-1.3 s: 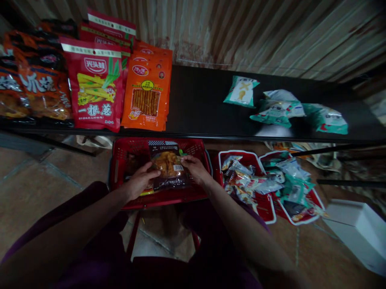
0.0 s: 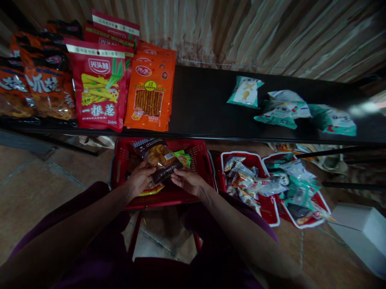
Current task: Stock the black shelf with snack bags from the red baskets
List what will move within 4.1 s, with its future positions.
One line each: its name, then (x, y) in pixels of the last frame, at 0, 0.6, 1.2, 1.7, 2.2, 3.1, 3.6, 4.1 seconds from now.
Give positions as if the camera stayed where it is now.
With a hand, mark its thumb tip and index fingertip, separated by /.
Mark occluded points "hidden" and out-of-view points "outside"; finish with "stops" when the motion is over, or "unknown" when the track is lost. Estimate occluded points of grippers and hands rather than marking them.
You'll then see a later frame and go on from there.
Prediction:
brown potato snack bag with checkered top: (159, 159) (161, 160) (159, 163) (159, 162) (159, 162) (160, 169) (160, 172) (165, 168)
left hand: (158, 169)/(157, 161) (156, 166)/(154, 161) (150, 156)/(149, 157) (147, 156)/(147, 162) (148, 161)/(147, 165) (156, 162)/(157, 165) (164, 162)/(161, 167) (150, 163)/(149, 162)
right hand: (173, 170)/(177, 170) (172, 172)/(174, 171) (175, 175)/(176, 174) (177, 171)/(180, 169) (179, 170)/(181, 168) (172, 174)/(167, 164) (168, 183)/(162, 168) (179, 178)/(176, 169)

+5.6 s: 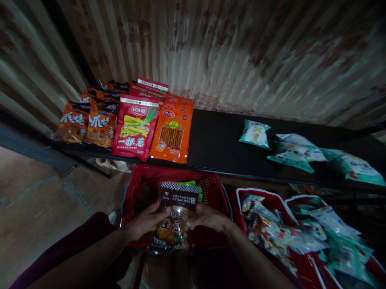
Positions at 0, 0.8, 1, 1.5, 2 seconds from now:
brown potato snack bag with checkered top: (175, 218) (193, 198) (202, 194) (229, 140) (218, 113)
left hand: (170, 209)/(175, 203) (184, 180)/(189, 183) (190, 183)/(193, 179) (216, 145)/(214, 139) (215, 122)/(207, 113)
right hand: (187, 226)/(179, 215) (208, 216)/(193, 197) (215, 211)/(202, 192) (237, 154)/(237, 146) (225, 122)/(230, 115)

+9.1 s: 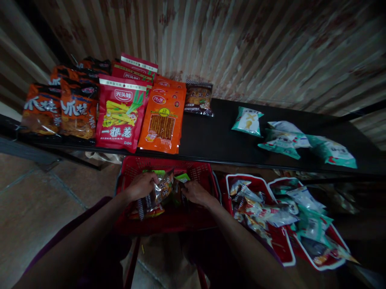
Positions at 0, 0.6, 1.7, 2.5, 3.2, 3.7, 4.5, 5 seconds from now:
brown potato snack bag with checkered top: (164, 189) (166, 195) (170, 189) (175, 193) (175, 194) (173, 192) (170, 186) (171, 186)
left hand: (151, 183)/(157, 185) (157, 190)/(162, 195) unknown
right hand: (184, 189)/(183, 191) (173, 196)/(169, 190) (181, 183)/(179, 188) (184, 178)/(183, 182) stops

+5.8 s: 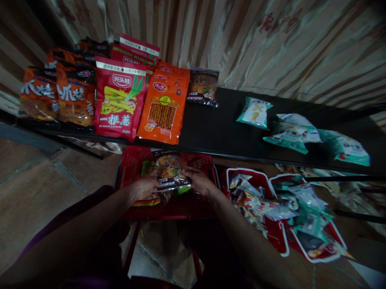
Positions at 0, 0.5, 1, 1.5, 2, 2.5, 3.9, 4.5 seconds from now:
brown potato snack bag with checkered top: (171, 171) (168, 170) (168, 171) (165, 172) (165, 174) (162, 178) (169, 181) (170, 185)
left hand: (163, 185)/(161, 168) (163, 185)/(162, 170) (159, 186)/(164, 170) (161, 177)/(157, 167) (164, 174)/(161, 166) (170, 171)/(169, 171) (166, 166)/(168, 171) (165, 167)/(167, 171)
right hand: (182, 172)/(183, 170) (182, 183)/(178, 165) (184, 182)/(178, 165) (181, 185)/(174, 168) (180, 186)/(172, 170) (166, 197)/(158, 180) (183, 167)/(184, 166) (184, 164)/(184, 166)

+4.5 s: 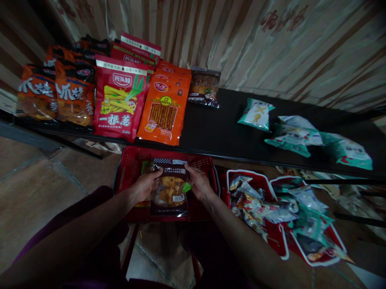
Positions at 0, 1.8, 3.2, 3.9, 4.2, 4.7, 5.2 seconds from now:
brown potato snack bag with checkered top: (169, 187) (161, 177) (162, 175) (166, 181) (167, 181) (168, 173) (167, 170)
left hand: (165, 168)/(167, 172) (148, 160)/(153, 163) (157, 171)/(159, 168) (165, 172)/(167, 174) (169, 172)/(170, 176) (161, 172)/(159, 169) (162, 180)/(161, 173)
right hand: (184, 165)/(184, 167) (177, 186)/(175, 177) unknown

